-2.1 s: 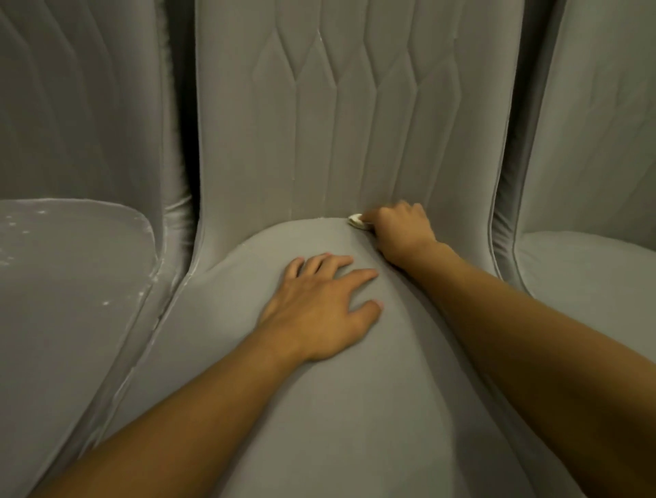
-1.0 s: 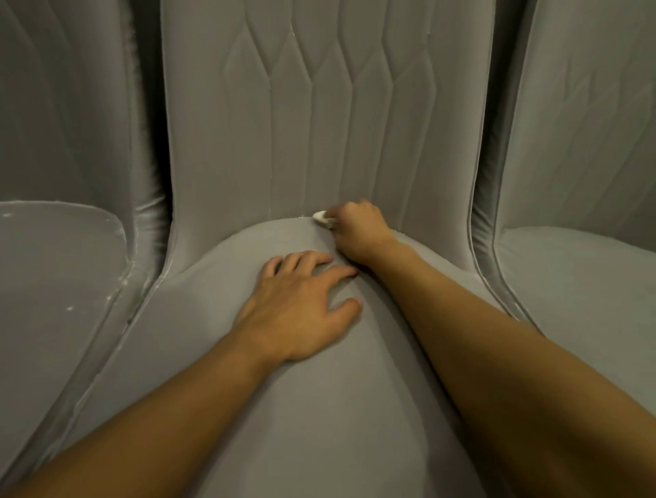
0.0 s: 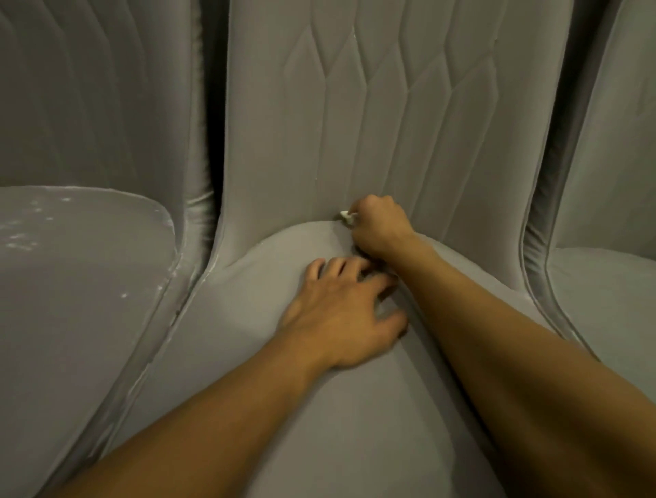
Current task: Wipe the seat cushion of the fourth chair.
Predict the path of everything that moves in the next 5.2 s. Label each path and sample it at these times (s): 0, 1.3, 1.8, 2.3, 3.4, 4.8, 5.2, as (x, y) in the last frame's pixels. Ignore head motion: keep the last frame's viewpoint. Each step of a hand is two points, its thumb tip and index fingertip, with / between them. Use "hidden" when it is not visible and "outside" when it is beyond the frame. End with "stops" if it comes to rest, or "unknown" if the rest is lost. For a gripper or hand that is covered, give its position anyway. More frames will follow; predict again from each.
small white wiping cloth: (347, 217) (263, 249) (454, 272) (441, 277) (286, 236) (203, 347) (202, 342)
left hand: (405, 310)/(398, 279) (389, 316)/(369, 289) (402, 309)/(401, 277) (340, 269)/(370, 265) (200, 320)/(203, 313) (182, 310)/(212, 300) (184, 307)/(215, 299)
right hand: (359, 226)/(355, 220) (292, 249)/(265, 243) (455, 259)/(450, 260) (455, 292)/(436, 272) (297, 244)/(281, 233) (232, 350)/(184, 334) (228, 349)/(188, 325)

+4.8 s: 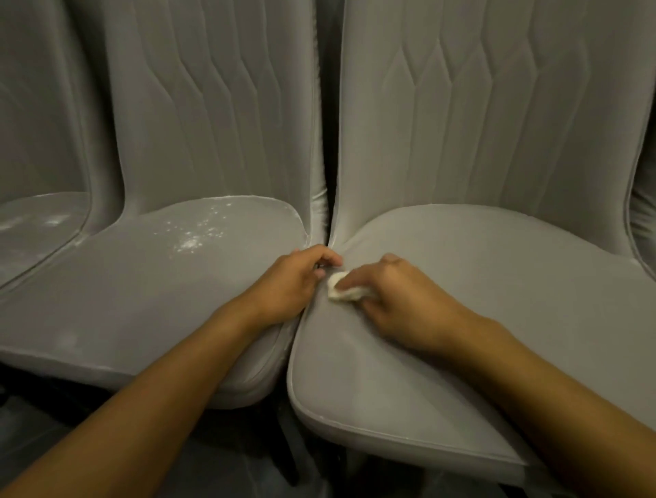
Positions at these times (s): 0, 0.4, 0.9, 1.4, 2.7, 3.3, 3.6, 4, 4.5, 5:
small white wiping cloth: (343, 289) (341, 287) (331, 263) (195, 259) (214, 247) (212, 250) (120, 224) (155, 241) (133, 234) (112, 229)
left hand: (319, 272)/(338, 265) (321, 270)/(340, 264) (334, 259)/(333, 240) (199, 274)/(190, 256) (213, 260)/(238, 253) (206, 269)/(232, 257) (114, 222)/(133, 206) (149, 255)/(162, 244) (126, 241)/(143, 231) (103, 233)/(125, 227)
right hand: (363, 291)/(331, 281) (359, 292)/(332, 276) (327, 275)/(323, 227) (233, 263)/(258, 242) (233, 263)/(258, 240) (226, 262)/(256, 238) (213, 266)/(253, 240) (213, 267)/(250, 240) (211, 268)/(248, 242) (204, 268)/(249, 242)

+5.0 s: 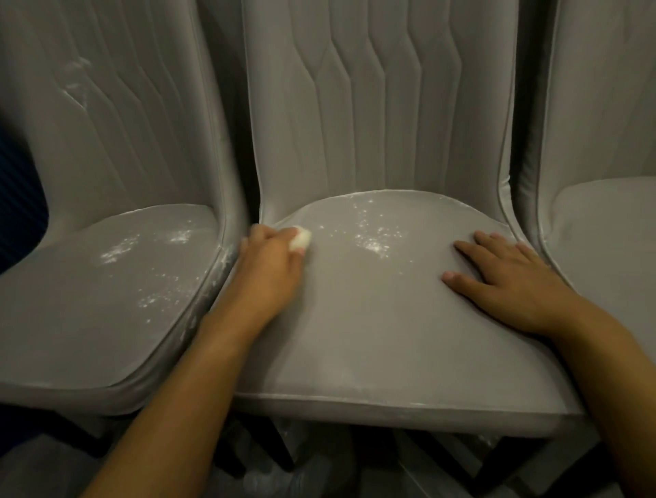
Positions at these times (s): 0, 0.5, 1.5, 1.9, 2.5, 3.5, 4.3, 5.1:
small white wiping cloth: (299, 239) (329, 250) (386, 235) (395, 233) (399, 228) (433, 277) (394, 266) (444, 279)
left hand: (300, 244)/(304, 236) (317, 261)/(328, 248) (374, 239)/(388, 224) (388, 240)/(398, 230) (391, 236)/(402, 227) (421, 291)/(439, 280) (365, 271)/(399, 265) (422, 286)/(452, 286)
right hand: (450, 272)/(454, 239) (440, 269)/(453, 240) (447, 269)/(454, 236) (448, 267)/(453, 236) (446, 266)/(453, 235) (461, 259)/(453, 235) (459, 261)/(453, 237) (466, 258)/(454, 236)

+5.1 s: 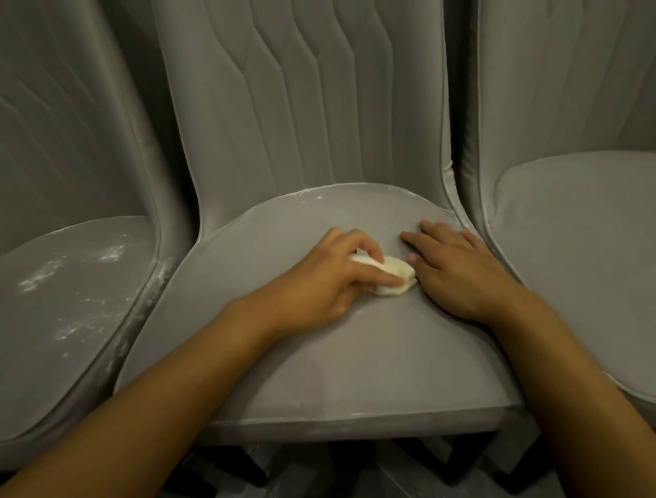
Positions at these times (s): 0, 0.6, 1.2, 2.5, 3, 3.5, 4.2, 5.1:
small white wiping cloth: (387, 275) (390, 308) (357, 294) (362, 385) (317, 324) (247, 210) (291, 186) (329, 203)
left hand: (366, 284)/(396, 281) (364, 319)/(402, 312) (339, 301)/(365, 292) (304, 408)/(367, 400) (295, 340)/(323, 328) (252, 227)/(264, 226) (290, 191)/(295, 190) (314, 208)/(324, 203)
right hand: (410, 250)/(400, 228) (415, 250)/(401, 227) (412, 251)/(400, 229) (397, 257)/(401, 236) (395, 257)/(398, 236) (390, 256)/(396, 233) (392, 251)/(395, 230) (393, 245)/(393, 228)

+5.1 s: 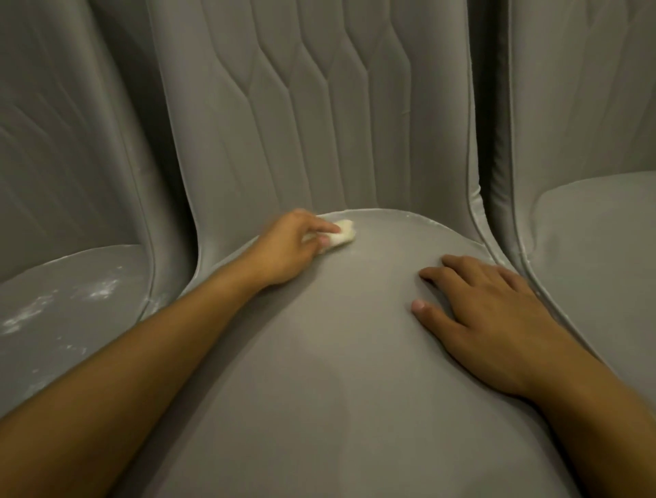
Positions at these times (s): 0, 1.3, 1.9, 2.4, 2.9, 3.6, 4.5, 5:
small white wiping cloth: (340, 233) (343, 208) (345, 209) (448, 233) (312, 214) (301, 221) (306, 220) (314, 216)
left hand: (323, 239)/(334, 233) (339, 210)/(339, 210) (338, 212)/(336, 212) (429, 234)/(450, 230) (299, 221)/(311, 207) (285, 228)/(296, 228) (288, 229)/(295, 227) (310, 218)/(319, 214)

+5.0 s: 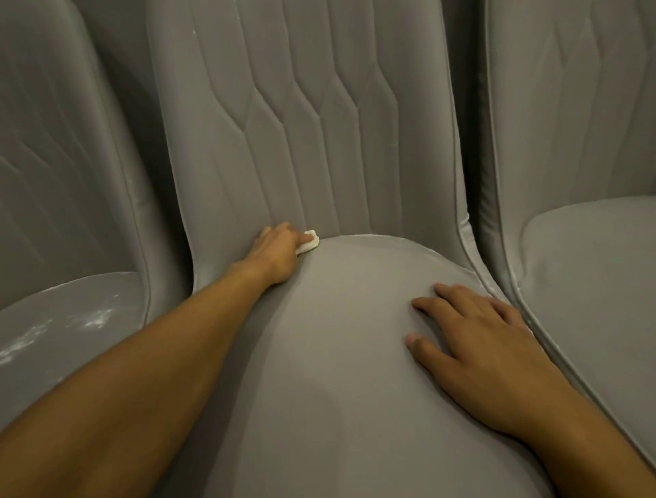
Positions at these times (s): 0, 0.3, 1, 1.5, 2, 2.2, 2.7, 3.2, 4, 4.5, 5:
small white wiping cloth: (309, 242) (306, 254) (376, 238) (385, 239) (397, 243) (437, 262) (358, 238) (457, 268) (410, 243) (270, 265) (284, 251)
left hand: (304, 245)/(314, 240) (300, 253)/(307, 253) (363, 244)/(371, 251) (372, 240)/(388, 231) (379, 247)/(397, 248) (421, 259)/(443, 257) (345, 239)/(361, 230) (471, 273)/(449, 270) (416, 237)/(405, 232) (257, 269)/(270, 255) (278, 261)/(289, 245)
right hand: (417, 331)/(406, 292) (417, 334)/(404, 294) (412, 329)/(405, 293) (415, 330)/(408, 293) (411, 326)/(408, 294) (412, 328)/(409, 298) (412, 327)/(411, 294) (415, 330)/(408, 297) (413, 329)/(407, 295) (411, 334)/(408, 301) (304, 303)/(312, 277)

